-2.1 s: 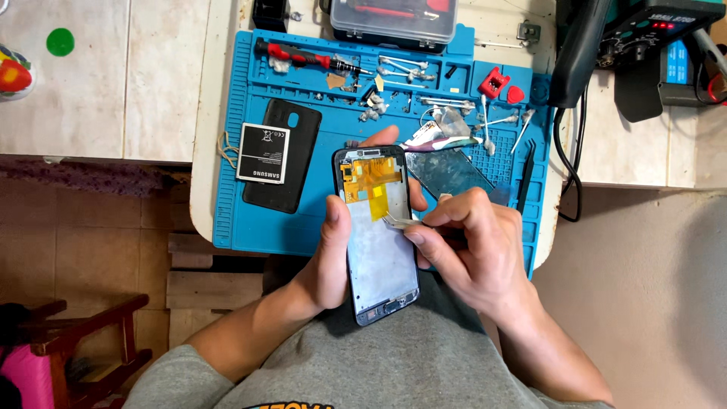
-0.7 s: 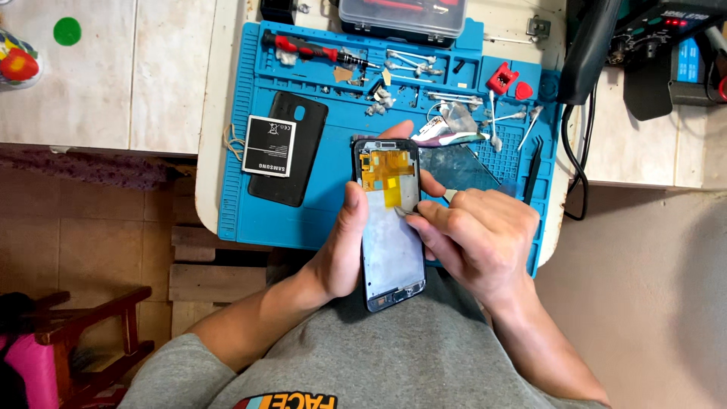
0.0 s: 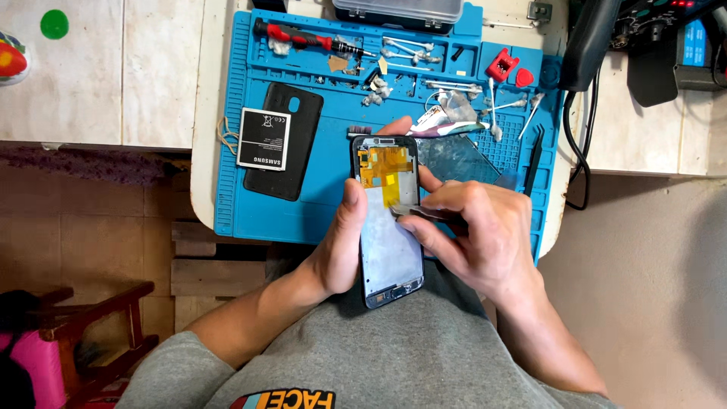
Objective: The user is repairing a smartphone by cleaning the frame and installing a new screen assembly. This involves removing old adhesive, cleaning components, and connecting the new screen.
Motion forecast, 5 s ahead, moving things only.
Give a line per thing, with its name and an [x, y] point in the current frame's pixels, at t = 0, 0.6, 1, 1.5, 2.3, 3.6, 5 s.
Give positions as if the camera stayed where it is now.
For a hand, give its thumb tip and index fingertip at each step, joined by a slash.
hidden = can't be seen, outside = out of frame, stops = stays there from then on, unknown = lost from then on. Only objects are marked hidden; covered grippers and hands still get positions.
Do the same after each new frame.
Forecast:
smartphone frame: [387, 222] [392, 222] [392, 223] [388, 223] [380, 215] [398, 207] [398, 211]
orange flex cable with yellow tape: [385, 169] [390, 169] [403, 171] [407, 170] [413, 178] [415, 172] [402, 177]
silver curved tweezers: [427, 214] [423, 203] [439, 197] [442, 198] [457, 221] [471, 213] [447, 214]
left hand: [351, 187]/[406, 126] [352, 188]/[410, 129] [348, 190]/[411, 133] [345, 187]/[412, 125] [340, 170]/[403, 114] [395, 177]/[403, 122] [397, 188]/[393, 121]
right hand: [403, 225]/[432, 201] [412, 211]/[429, 214] [426, 197]/[454, 201] [433, 198]/[463, 205] [427, 227]/[453, 208] [448, 218]/[453, 210] [419, 218]/[439, 187]

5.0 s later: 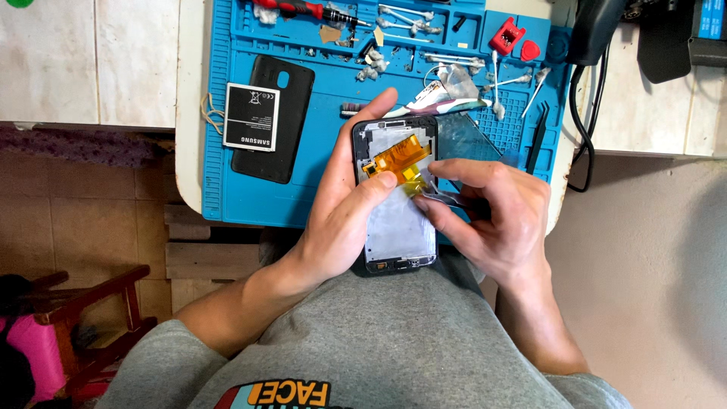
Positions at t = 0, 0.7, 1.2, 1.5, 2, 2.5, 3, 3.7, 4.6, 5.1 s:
smartphone frame: [395, 195] [400, 196] [400, 197] [402, 197] [398, 194] [397, 194] [393, 196] [387, 204] [379, 198] [374, 188]
orange flex cable with yellow tape: [400, 159] [403, 164] [402, 166] [404, 165] [403, 162] [402, 162] [399, 161] [389, 163] [386, 152] [378, 143]
silver curved tweezers: [448, 198] [464, 194] [465, 187] [463, 176] [466, 168] [469, 167] [463, 172] [451, 193] [445, 193] [434, 187]
left hand: [394, 171]/[390, 97] [400, 174]/[397, 102] [398, 176]/[397, 106] [398, 175]/[400, 107] [395, 171]/[398, 104] [394, 173]/[396, 106] [388, 171]/[393, 106] [350, 145]/[392, 106] [337, 135]/[382, 91] [337, 133]/[373, 84]
right hand: [418, 202]/[439, 169] [423, 184]/[433, 182] [424, 179]/[449, 183] [428, 175]/[457, 184] [431, 172]/[452, 178] [430, 169]/[458, 178] [427, 176]/[438, 172] [403, 215]/[427, 177] [402, 191]/[416, 185] [382, 202]/[411, 145]

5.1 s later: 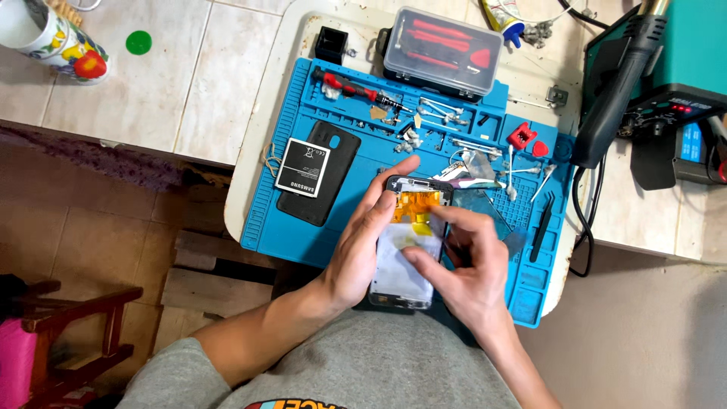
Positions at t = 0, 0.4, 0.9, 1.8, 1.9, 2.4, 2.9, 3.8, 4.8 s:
smartphone frame: [410, 242] [416, 243] [403, 245] [406, 250] [406, 251] [405, 253] [410, 252] [411, 253] [416, 258]
orange flex cable with yellow tape: [416, 207] [423, 209] [457, 215] [408, 223] [410, 223] [408, 227] [416, 229] [427, 223] [440, 226]
silver curved tweezers: [457, 250] [476, 250] [489, 240] [454, 263] [452, 264] [463, 268] [449, 267] [468, 258] [473, 239]
left hand: [390, 195]/[419, 161] [410, 199]/[423, 148] [424, 217]/[410, 154] [380, 205]/[404, 155] [377, 209]/[404, 161] [382, 215]/[408, 166] [393, 217]/[412, 172] [425, 239]/[427, 180] [429, 237]/[430, 200]
right hand: [409, 256]/[440, 212] [440, 229]/[447, 223] [465, 230]/[469, 227] [407, 257]/[419, 233] [406, 255]/[418, 235] [427, 260]/[438, 235] [398, 251]/[422, 227] [437, 242]/[441, 236] [438, 236]/[449, 244]

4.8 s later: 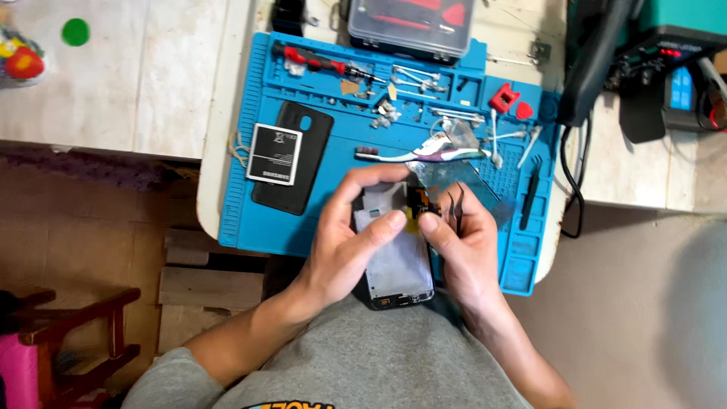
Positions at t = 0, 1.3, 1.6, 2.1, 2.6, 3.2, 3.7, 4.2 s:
orange flex cable with yellow tape: [419, 204] [412, 230] [413, 233] [414, 234] [417, 241] stops
silver curved tweezers: [457, 214] [447, 227] [451, 230] [460, 263] [454, 270] [444, 271] [458, 275] [466, 270]
left hand: [406, 218]/[405, 178] [410, 216]/[404, 224] [412, 219]/[404, 226] [414, 224]/[406, 228] [416, 225]/[409, 230] [420, 228]/[410, 233] [417, 224]/[409, 229] [421, 227]/[413, 234]
right hand: [420, 215]/[433, 221] [428, 233]/[428, 242] [427, 237]/[434, 246] [426, 246]/[438, 251] [426, 248]/[437, 257] [419, 253]/[432, 263] [424, 257]/[444, 254] [438, 250]/[453, 251]

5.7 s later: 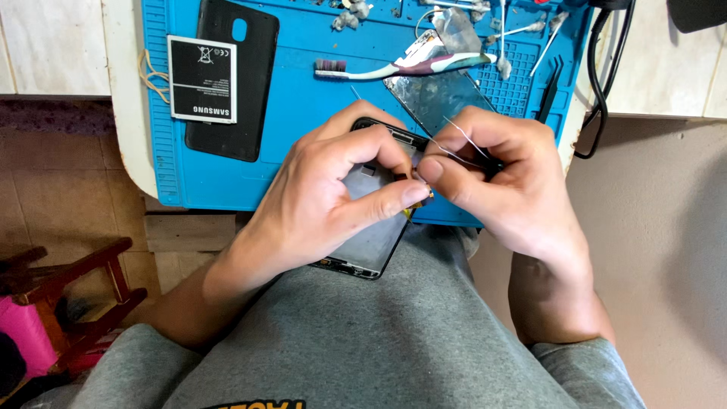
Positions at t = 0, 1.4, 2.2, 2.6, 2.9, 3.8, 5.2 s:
smartphone frame: [370, 201] [373, 179] [319, 162] [362, 142] [368, 139] stops
orange flex cable with yellow tape: [415, 200] [395, 150] [311, 118] [373, 104] stops
silver curved tweezers: [471, 151] [489, 126] [425, 173] [481, 144] [462, 145] [422, 152] [430, 152]
small orange connector piece with chip: hidden [440, 151] [427, 149] [422, 148] [418, 147] hidden [384, 166]
clear plastic syringe: hidden [418, 187] [401, 137] [455, 109] stops
left hand: [425, 191]/[407, 185] [397, 167]/[403, 139] [304, 132]/[308, 79] [351, 137]/[364, 64] [340, 149]/[358, 82] [386, 170]/[377, 159] [393, 171]/[379, 151]
right hand: [424, 162]/[441, 175] [450, 142]/[459, 141] [401, 170]/[413, 165] [453, 130]/[459, 131] [430, 144]/[434, 149] [391, 162]/[395, 178] [397, 161]/[405, 174]

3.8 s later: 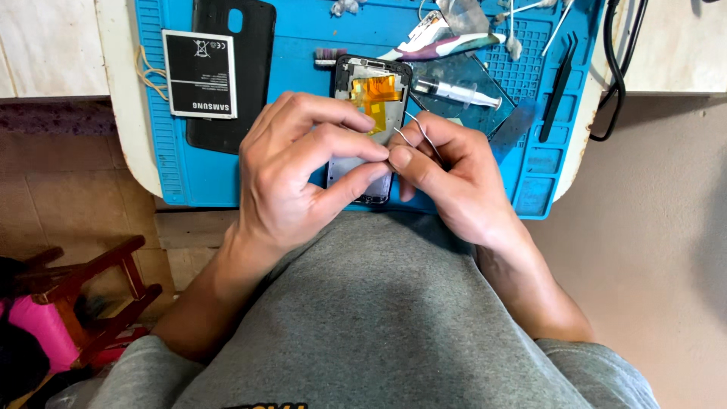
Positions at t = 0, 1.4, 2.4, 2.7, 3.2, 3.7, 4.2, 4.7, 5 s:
silver curved tweezers: [425, 141] [433, 140] [445, 157] [428, 168] [427, 172] [430, 150] [424, 149] [415, 164] [412, 168]
small orange connector piece with chip: hidden [385, 157] [397, 169] [393, 171] [401, 178] [408, 152] [397, 149] [384, 156] [382, 156]
left hand: [387, 160]/[378, 150] [394, 162]/[380, 141] [402, 184]/[399, 152] [398, 184]/[400, 154] [401, 188]/[408, 158] [412, 188]/[388, 150] [397, 157]/[381, 154] [380, 141]/[370, 147] [382, 139]/[367, 148]
right hand: [392, 152]/[398, 168] [399, 151]/[408, 164] [462, 146]/[433, 164] [438, 172]/[420, 175] [426, 176]/[424, 190] [434, 150]/[426, 163] [421, 152]/[417, 161] [409, 166]/[410, 176] [402, 168]/[410, 179]

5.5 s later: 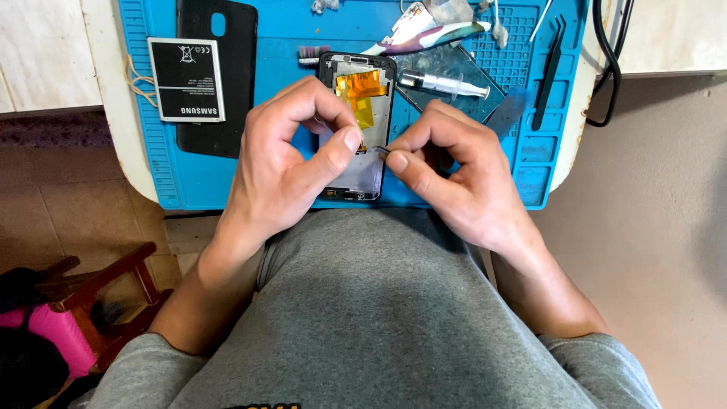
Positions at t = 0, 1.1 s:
silver curved tweezers: [400, 152] [412, 123]
left hand: [357, 130]/[345, 140] [389, 165]/[380, 154]
right hand: [391, 156]/[399, 166] [397, 136]/[410, 150]

